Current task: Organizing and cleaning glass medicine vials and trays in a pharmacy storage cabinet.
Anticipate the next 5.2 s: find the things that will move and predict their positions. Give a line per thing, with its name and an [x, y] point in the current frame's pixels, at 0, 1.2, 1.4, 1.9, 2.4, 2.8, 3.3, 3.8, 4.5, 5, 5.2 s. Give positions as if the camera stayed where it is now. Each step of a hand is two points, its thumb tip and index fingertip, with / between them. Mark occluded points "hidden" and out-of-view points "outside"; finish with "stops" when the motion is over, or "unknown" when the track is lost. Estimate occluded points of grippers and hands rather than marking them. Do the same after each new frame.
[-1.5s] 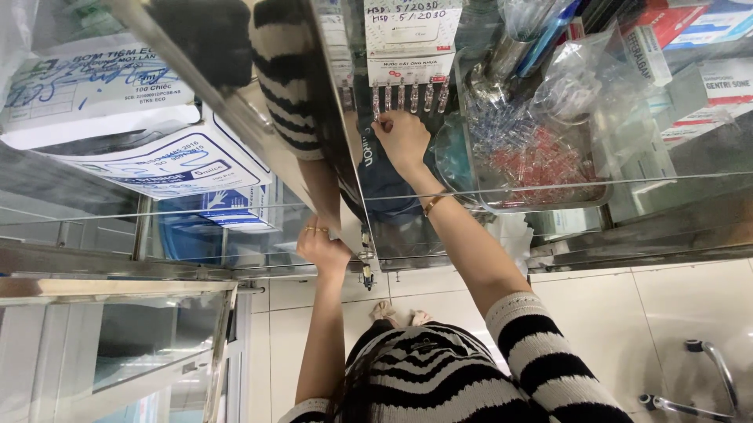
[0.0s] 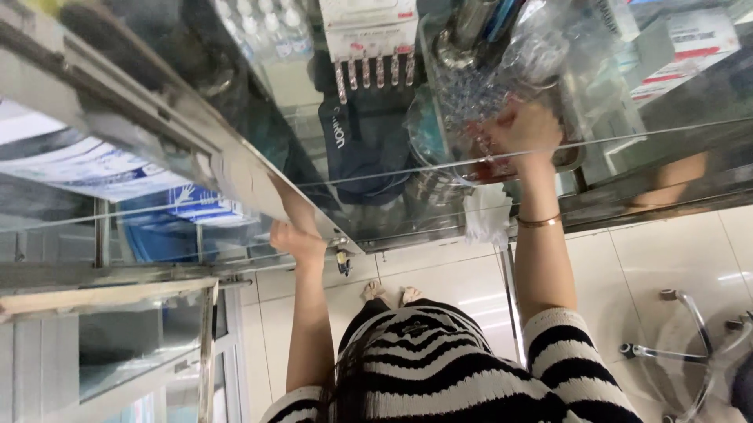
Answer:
small clear ampoule with red print: hidden hidden hidden hidden hidden hidden hidden [418, 122] [364, 93] stops
left hand: [309, 216]/[285, 194] [301, 201]/[297, 202] [301, 201]/[297, 202] [301, 204]/[299, 201] [311, 203]/[302, 204] [308, 215]/[301, 222] [305, 220]/[295, 227] [300, 221]/[295, 232] [315, 203]/[297, 205] stops
right hand: [484, 123]/[502, 122] [351, 105]/[353, 98] [351, 101]/[353, 96] [346, 102]/[351, 97] [361, 117]/[368, 104] [474, 130]/[478, 125] [480, 138]/[509, 139] [415, 113]/[422, 108] [362, 100]/[367, 93] [363, 102]/[369, 95] [368, 113]/[376, 99]

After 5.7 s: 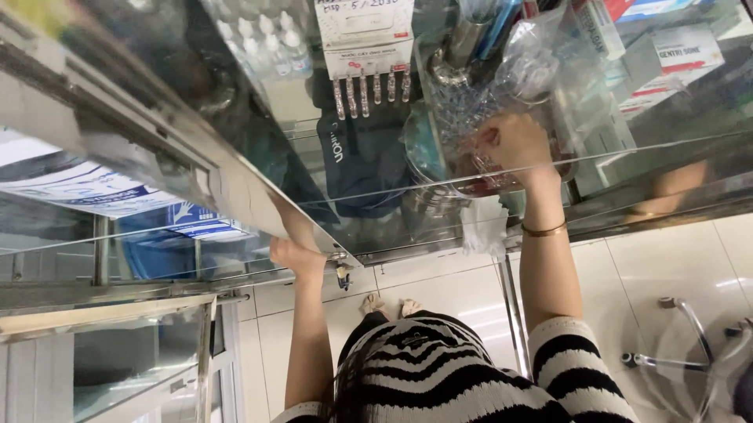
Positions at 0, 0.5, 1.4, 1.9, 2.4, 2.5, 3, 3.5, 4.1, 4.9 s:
small clear ampoule with red print: hidden [464, 146] [379, 111] stops
small clear ampoule with red print: hidden hidden hidden hidden hidden hidden hidden [464, 184] [405, 116] [387, 108]
left hand: [307, 229]/[293, 225] [308, 219]/[281, 199] [300, 233]/[295, 241] [304, 240]/[295, 247] [305, 238]/[297, 246] [303, 237]/[297, 247] [305, 222]/[287, 206] [296, 220]/[286, 210] [298, 233]/[294, 244] [299, 225]/[294, 223]
right hand: [479, 145]/[480, 137] [473, 153]/[469, 146] [380, 117]/[381, 111] [374, 113]/[380, 107] [380, 121]/[385, 110] [387, 127]/[392, 123] [478, 152]/[479, 148] [473, 185]/[476, 178] [412, 117]/[413, 108] [387, 108]/[392, 103]

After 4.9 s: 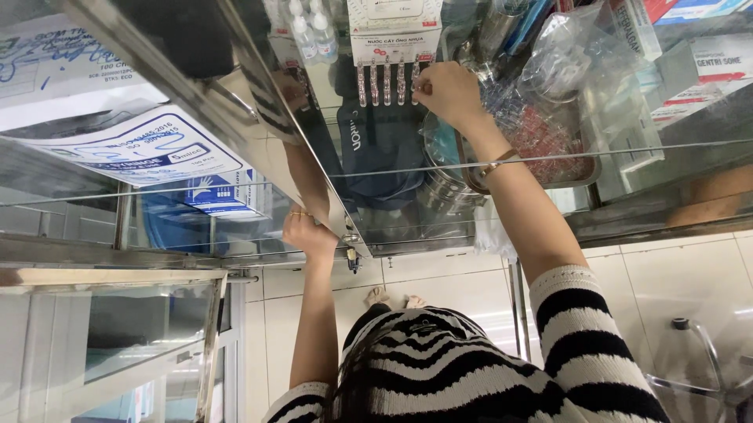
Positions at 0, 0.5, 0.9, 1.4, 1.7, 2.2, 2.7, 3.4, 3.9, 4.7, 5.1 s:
small clear ampoule with red print: hidden hidden hidden hidden hidden [492, 145] [465, 114] [430, 94] stops
left hand: [320, 206]/[314, 204] [322, 205]/[315, 209] [316, 216]/[312, 220] [321, 213]/[309, 204] [318, 207]/[301, 189] [321, 211]/[308, 194] [320, 215]/[310, 215] [328, 204]/[315, 199] [332, 203]/[318, 199] [325, 207]/[305, 194] [314, 206]/[295, 187]
right hand: [416, 95]/[421, 91] [416, 97]/[422, 87] [421, 103]/[426, 93] [501, 147]/[500, 141] [503, 163]/[499, 154] [496, 149]/[496, 143] [471, 113]/[472, 108] [432, 101]/[434, 95] [431, 102]/[440, 96] [523, 126]/[522, 120] [519, 127]/[524, 124]

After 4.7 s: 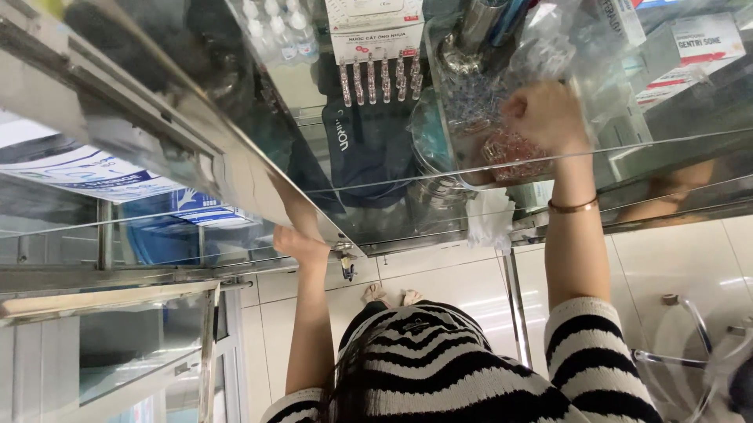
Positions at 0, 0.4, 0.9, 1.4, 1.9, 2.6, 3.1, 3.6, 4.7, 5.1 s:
small clear ampoule with red print: hidden [504, 115] [357, 122] [350, 117] stops
small clear ampoule with red print: hidden hidden hidden hidden hidden hidden [471, 138] [362, 117] [359, 111] [358, 110]
left hand: [313, 209]/[292, 198] [302, 209]/[281, 192] [305, 221]/[298, 225] [306, 224]/[301, 230] [307, 228]/[299, 239] [311, 223]/[301, 227] [299, 208]/[293, 200] [302, 222]/[296, 229] [306, 222]/[295, 221] [330, 142]/[313, 128]
right hand: [507, 116]/[507, 111] [504, 118]/[508, 115] [356, 123]/[363, 118] [347, 129]/[353, 122] [341, 122]/[348, 116] [436, 143]/[441, 140] [476, 140]/[478, 133] [361, 116]/[366, 112] stops

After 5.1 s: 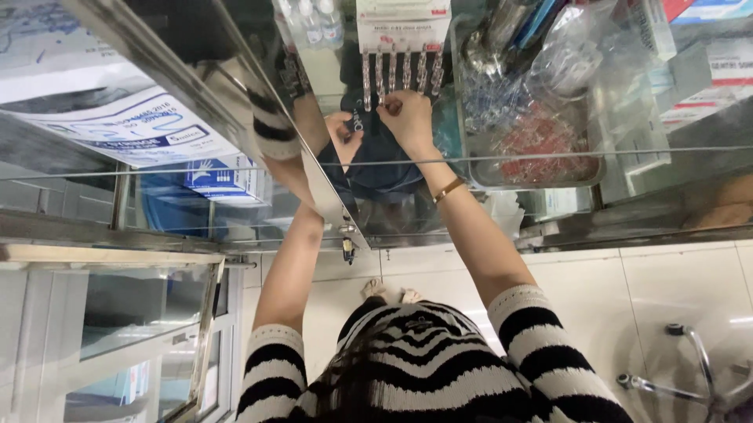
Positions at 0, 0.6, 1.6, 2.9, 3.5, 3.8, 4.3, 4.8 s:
small clear ampoule with red print: hidden hidden [525, 123] [399, 104] stops
left hand: [350, 131]/[335, 115] [371, 110]/[365, 107] [358, 117]/[352, 112] [342, 115]/[355, 111] [362, 119]/[356, 114] stops
right hand: [380, 109]/[387, 103] [380, 115]/[386, 107] [522, 121]/[526, 111] [396, 113]/[402, 105] stops

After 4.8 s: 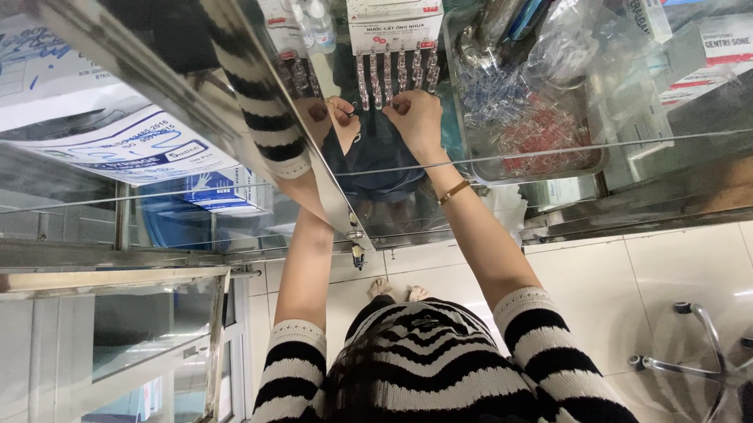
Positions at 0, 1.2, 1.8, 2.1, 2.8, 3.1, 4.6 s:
small clear ampoule with red print: hidden [533, 103] [407, 98] [405, 96] stops
right hand: [387, 111]/[395, 103] [535, 100]/[538, 95] [406, 104]/[410, 95] [404, 105]/[411, 99] [431, 110]/[437, 97] [475, 103]/[481, 94] [416, 102]/[420, 97]

